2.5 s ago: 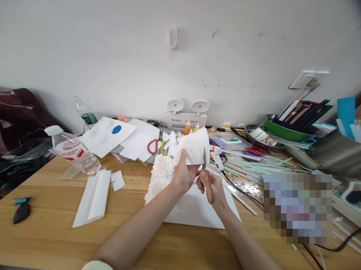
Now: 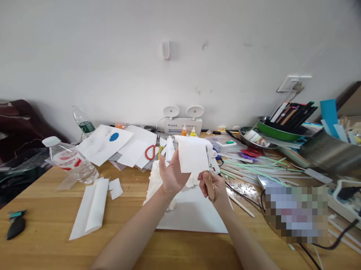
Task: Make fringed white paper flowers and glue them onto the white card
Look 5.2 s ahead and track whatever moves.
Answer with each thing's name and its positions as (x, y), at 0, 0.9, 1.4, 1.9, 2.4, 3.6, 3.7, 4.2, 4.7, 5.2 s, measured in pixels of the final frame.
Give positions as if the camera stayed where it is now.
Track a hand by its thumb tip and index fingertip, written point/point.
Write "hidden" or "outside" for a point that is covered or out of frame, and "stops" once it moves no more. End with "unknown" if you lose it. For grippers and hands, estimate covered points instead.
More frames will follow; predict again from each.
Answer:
gold-handled scissors: (210, 177) (199, 185) (203, 184) (204, 183) (202, 182) (204, 182) (205, 182) (206, 181) stops
white tissue sheet: (192, 154) (180, 154) (184, 156) (185, 156) (184, 156) (186, 161) stops
left hand: (162, 152)/(185, 144) (179, 147)/(180, 142) (184, 150)/(186, 143) (187, 152)/(188, 144) (184, 149)/(187, 146) (187, 153)/(191, 151) (189, 155)/(192, 152) (187, 153)/(191, 148) stops
right hand: (203, 172)/(199, 181) (193, 183)/(190, 189) (197, 179)/(194, 189) (197, 177)/(195, 188) (193, 177)/(198, 192) (197, 176)/(201, 193) (198, 176)/(200, 190) (199, 176)/(202, 190) (198, 175)/(202, 191) (195, 175)/(201, 191)

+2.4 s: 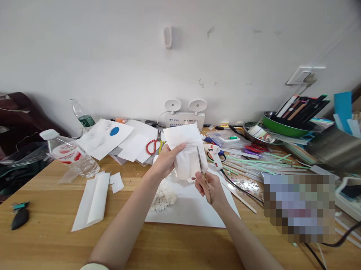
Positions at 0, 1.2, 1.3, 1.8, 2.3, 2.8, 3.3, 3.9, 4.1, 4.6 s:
white tissue sheet: (186, 151) (188, 156) (189, 158) (190, 159) (190, 158) (189, 158) (191, 164) (192, 166) (192, 167) (190, 168)
left hand: (186, 144)/(189, 140) (189, 148)/(193, 146) (191, 150)/(194, 147) (189, 148)/(193, 143) (189, 148)/(193, 144) (188, 147)/(193, 145) (192, 151)/(196, 148) (192, 151)/(197, 151) (187, 148)/(196, 149) (186, 146)/(195, 144)
right hand: (195, 172)/(200, 188) (199, 172)/(203, 189) (200, 172)/(202, 186) (201, 172)/(203, 186) (200, 170)/(204, 186) (197, 170)/(202, 187) (202, 170)/(205, 190) (203, 169)/(206, 191) (202, 169)/(206, 191) (199, 173)/(201, 187)

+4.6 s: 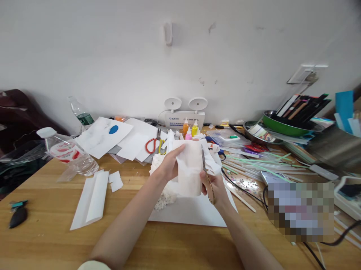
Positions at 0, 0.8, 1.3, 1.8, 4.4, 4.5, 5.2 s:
white tissue sheet: (190, 167) (188, 168) (193, 169) (193, 172) (190, 176) stops

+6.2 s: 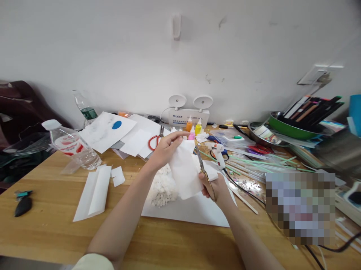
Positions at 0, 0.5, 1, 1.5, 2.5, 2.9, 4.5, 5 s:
gold-handled scissors: (204, 174) (203, 184) (200, 186) (195, 197) (209, 172) (211, 174) (199, 179) (189, 184)
white tissue sheet: (185, 170) (168, 194) (170, 183) (140, 154) (159, 164) (192, 194) hidden (166, 149)
narrow white tissue strip: (210, 171) (210, 180) (203, 171) (170, 151) hidden hidden hidden hidden
left hand: (183, 137)/(190, 133) (202, 162)/(204, 168) (194, 154)/(197, 148) (167, 130)/(171, 127) (180, 128)/(185, 126) (196, 154)/(198, 151) unknown
right hand: (197, 173)/(200, 184) (194, 189)/(196, 193) (190, 196)/(191, 196) (192, 214)/(190, 208) (205, 173)/(193, 171) (196, 176)/(201, 181) (189, 179)/(186, 177) (181, 187)/(179, 186)

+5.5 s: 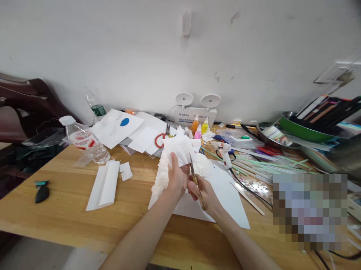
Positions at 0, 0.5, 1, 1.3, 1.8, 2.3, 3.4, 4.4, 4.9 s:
gold-handled scissors: (196, 182) (196, 180) (196, 179) (195, 179) (195, 180) (199, 181) (198, 181) (203, 178) (204, 178)
white tissue sheet: (180, 149) (182, 151) (182, 151) (182, 151) (182, 151) (182, 149) (175, 149) (185, 155) (187, 157)
left hand: (172, 152)/(188, 150) (175, 152)/(187, 146) (174, 151)/(184, 144) (175, 150)/(185, 143) (176, 150)/(185, 142) (157, 147)/(175, 137) (170, 146)/(168, 145) (182, 151)/(183, 149) (185, 151)/(188, 149)
right hand: (188, 182)/(188, 185) (189, 181)/(191, 186) (190, 180)/(189, 183) (190, 180)/(188, 184) (189, 179)/(188, 184) (194, 179)/(190, 184) (191, 183)/(192, 187) (199, 175)/(194, 185) (200, 173)/(195, 185)

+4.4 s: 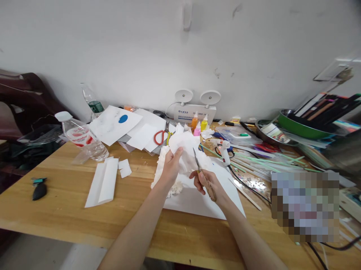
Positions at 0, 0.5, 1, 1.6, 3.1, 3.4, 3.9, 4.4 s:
white tissue sheet: (184, 151) (187, 154) (186, 153) (183, 151) (187, 154) (189, 162) (187, 158) (186, 159)
left hand: (182, 148)/(182, 146) (185, 148)/(187, 146) (180, 146)/(184, 143) (176, 143)/(184, 141) (186, 150)/(187, 146) (189, 154)/(190, 151) (189, 154)/(192, 150) (182, 147)/(187, 143)
right hand: (199, 172)/(193, 181) (199, 170)/(195, 182) (198, 170)/(193, 180) (194, 172)/(193, 179) (199, 171)/(195, 181) (199, 170)/(202, 182) stops

